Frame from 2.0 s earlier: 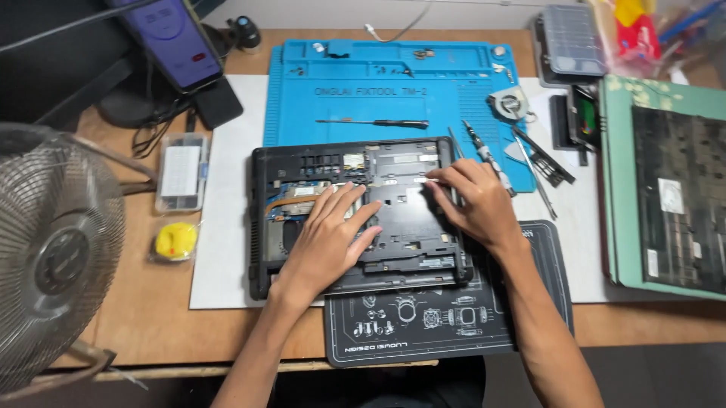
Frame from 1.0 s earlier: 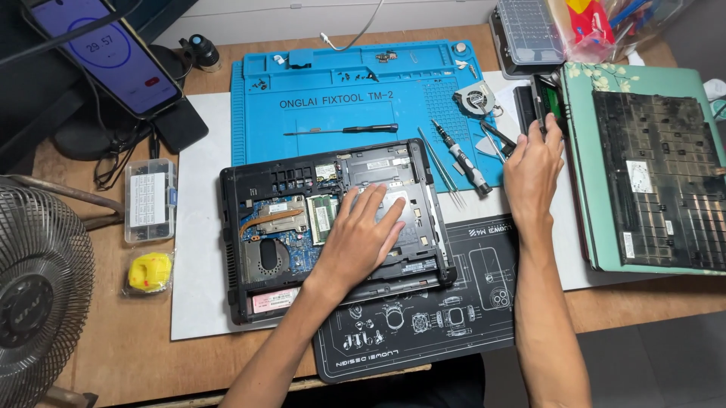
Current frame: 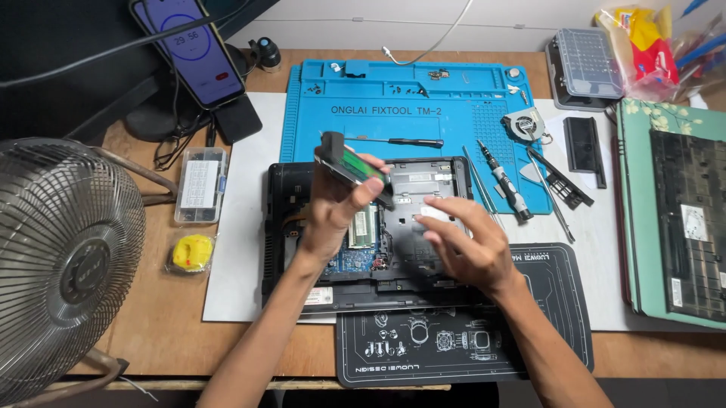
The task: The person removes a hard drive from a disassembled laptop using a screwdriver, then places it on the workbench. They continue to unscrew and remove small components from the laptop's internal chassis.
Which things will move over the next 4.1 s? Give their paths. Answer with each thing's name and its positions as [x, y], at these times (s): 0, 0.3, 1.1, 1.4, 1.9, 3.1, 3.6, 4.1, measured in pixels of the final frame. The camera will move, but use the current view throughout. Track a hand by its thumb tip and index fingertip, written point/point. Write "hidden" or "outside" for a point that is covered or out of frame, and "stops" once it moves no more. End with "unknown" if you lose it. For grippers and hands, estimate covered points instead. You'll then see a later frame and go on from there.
black SSD drive with green label: [355, 169] [314, 139] [284, 139] [284, 143] [260, 165] [267, 175] [276, 154] [276, 142]
long thin black-handled screwdriver: [389, 141] [389, 141] [392, 144] [394, 149] [380, 141] [372, 149] [389, 144] [391, 135]
left hand: [379, 182]/[356, 152] [329, 159]/[307, 123] [292, 142]/[290, 115] [307, 154]/[308, 129] [277, 153]/[293, 150] [286, 164]/[295, 160] [300, 150]/[301, 138] [310, 143]/[310, 131]
right hand: [424, 232]/[418, 220] [530, 163]/[525, 158] [419, 152]/[416, 145] [420, 158]/[422, 152] [415, 155]/[414, 158] [400, 159]/[398, 162] [413, 140]/[433, 185] [415, 156]/[420, 145]

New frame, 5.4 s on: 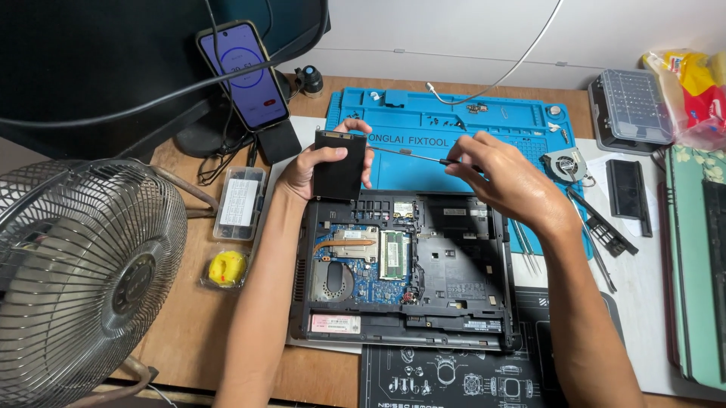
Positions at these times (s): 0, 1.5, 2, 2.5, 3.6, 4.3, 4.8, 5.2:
black SSD drive with green label: [339, 165] [341, 166] [341, 166] [336, 157] [332, 152] stops
long thin black-handled screwdriver: [438, 160] [426, 170] [441, 165] [439, 167] [426, 179] [422, 180] [424, 174] [424, 172]
left hand: [347, 155]/[372, 127] [353, 146]/[375, 140] [353, 147]/[372, 141] [347, 141]/[361, 132] [347, 137]/[348, 134] [350, 134]/[341, 132] stops
right hand: [455, 173]/[451, 163] [440, 173]/[435, 172] [458, 169]/[452, 164] [456, 174]/[452, 169] [442, 185]/[440, 187] [434, 181]/[439, 193] [440, 177]/[444, 184] [438, 175]/[440, 181]

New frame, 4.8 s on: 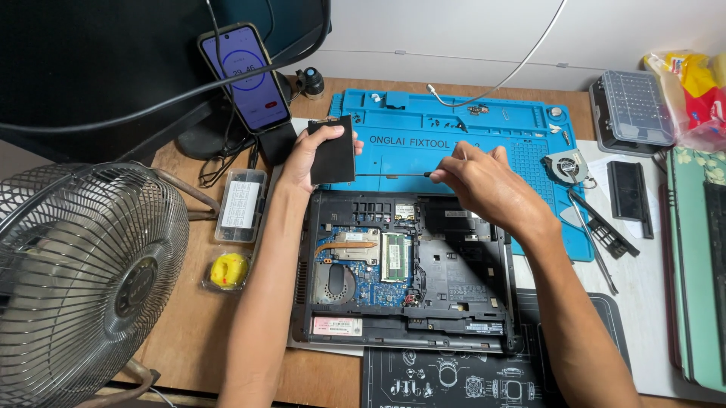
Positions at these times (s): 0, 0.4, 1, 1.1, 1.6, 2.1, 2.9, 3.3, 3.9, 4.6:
black SSD drive with green label: [331, 150] [331, 149] [333, 150] [333, 152] [333, 153] [342, 166] [343, 171] [315, 151] [323, 128] [331, 148]
long thin black-handled screwdriver: [424, 175] [424, 173] [427, 178] [426, 176] [425, 177] [434, 172] [454, 159] [446, 153] [426, 149] [461, 149]
left hand: [353, 130]/[341, 128] [351, 130]/[341, 128] [353, 132]/[343, 126] [354, 134]/[345, 129] [352, 135]/[348, 127] [361, 145]/[359, 142] [363, 151]/[360, 153] [312, 120]/[320, 124] [349, 126]/[320, 80] [347, 129]/[344, 119]
right hand: [441, 178]/[444, 185] [438, 176]/[441, 182] [442, 187]/[435, 171] [440, 190]/[434, 174] [439, 182]/[435, 180] [449, 174]/[446, 170] [472, 167]/[466, 164] [463, 164]/[452, 151] [444, 167]/[437, 156] [478, 157]/[473, 160]

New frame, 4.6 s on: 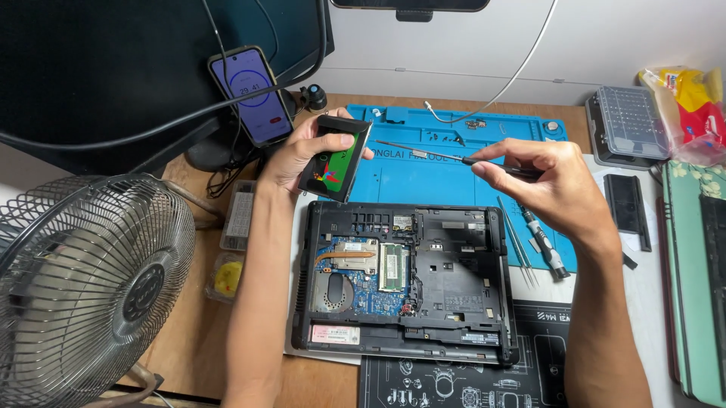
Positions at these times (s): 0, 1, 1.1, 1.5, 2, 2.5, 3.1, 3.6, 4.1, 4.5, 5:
black SSD drive with green label: [336, 159] [339, 164] [338, 164] [340, 163] [341, 160] [340, 161] [343, 164] [341, 167] [347, 176] stops
long thin black-handled screwdriver: [461, 160] [457, 169] [455, 166] [453, 164] [451, 164] [452, 164] [450, 163] [453, 166] [445, 174] stops
left hand: [352, 141]/[348, 131] [356, 152]/[352, 140] [359, 153]/[353, 138] [361, 152]/[353, 134] [359, 149]/[353, 127] [359, 147]/[354, 136] [360, 151]/[388, 138] [359, 157]/[386, 146] [367, 172]/[382, 162] [369, 172]/[378, 168] [365, 168]/[372, 165]
right hand: [477, 168]/[472, 171] [474, 170]/[491, 199] [467, 179]/[482, 178] [467, 170]/[470, 172] [459, 176]/[470, 173] [460, 178]/[475, 169] [455, 174]/[466, 173] [461, 175]/[468, 172] [459, 186]/[455, 172] [460, 186]/[456, 172] [460, 180]/[455, 172]

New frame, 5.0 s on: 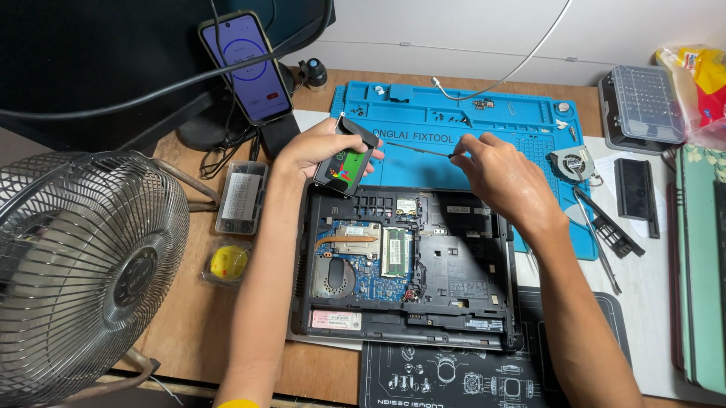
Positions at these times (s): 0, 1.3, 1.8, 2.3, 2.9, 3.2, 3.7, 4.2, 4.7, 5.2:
black SSD drive with green label: [346, 158] [336, 140] [329, 129] [330, 118] [335, 121] [349, 126] [342, 123] stops
long thin black-handled screwdriver: [448, 155] [412, 159] [429, 145] [437, 160] [434, 162] [441, 167] [437, 160] [436, 163] [439, 157] [452, 148]
left hand: [367, 149]/[374, 146] [366, 125]/[356, 108] [356, 113]/[343, 102] [341, 99]/[337, 98] [349, 101]/[348, 95] [361, 109]/[356, 98] [360, 100]/[352, 90] [356, 99]/[350, 87] [358, 103]/[343, 80] [351, 110]/[347, 61]
right hand: [466, 163]/[460, 155] [429, 170]/[424, 166] [443, 158]/[434, 150] [452, 169]/[441, 166] [448, 167]/[442, 169] [459, 162]/[463, 188] [450, 169]/[452, 170] [448, 180]/[448, 160] [454, 164]/[454, 161] [461, 157]/[471, 150]

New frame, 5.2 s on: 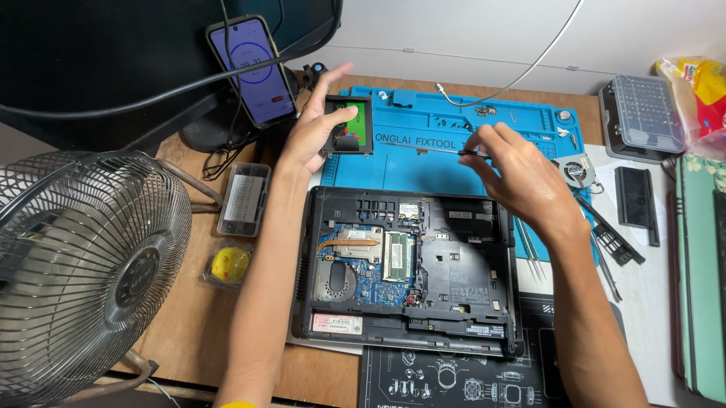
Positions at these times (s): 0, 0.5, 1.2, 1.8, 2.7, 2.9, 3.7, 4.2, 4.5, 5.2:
black SSD drive with green label: [348, 125] [369, 140] [380, 141] [388, 141] [394, 140] [395, 137] [403, 150] [401, 145] [398, 149] [402, 137]
long thin black-handled screwdriver: [454, 152] [459, 144] [436, 143] [429, 148] [431, 148] [454, 133] [452, 135] stops
left hand: [355, 113]/[352, 66] [390, 128]/[391, 119] [401, 132]/[401, 124] [412, 125]/[409, 131] [412, 117]/[413, 119] [404, 119]/[408, 93] [419, 117]/[421, 107] [407, 109]/[408, 108] [404, 113]/[403, 108] [407, 100]/[400, 99]
right hand: [462, 161]/[472, 155] [475, 158]/[474, 146] [446, 154]/[448, 151] [439, 160]/[438, 160] [434, 160]/[437, 157] [444, 148]/[449, 157] [423, 159]/[428, 152] [424, 164]/[424, 150] stops

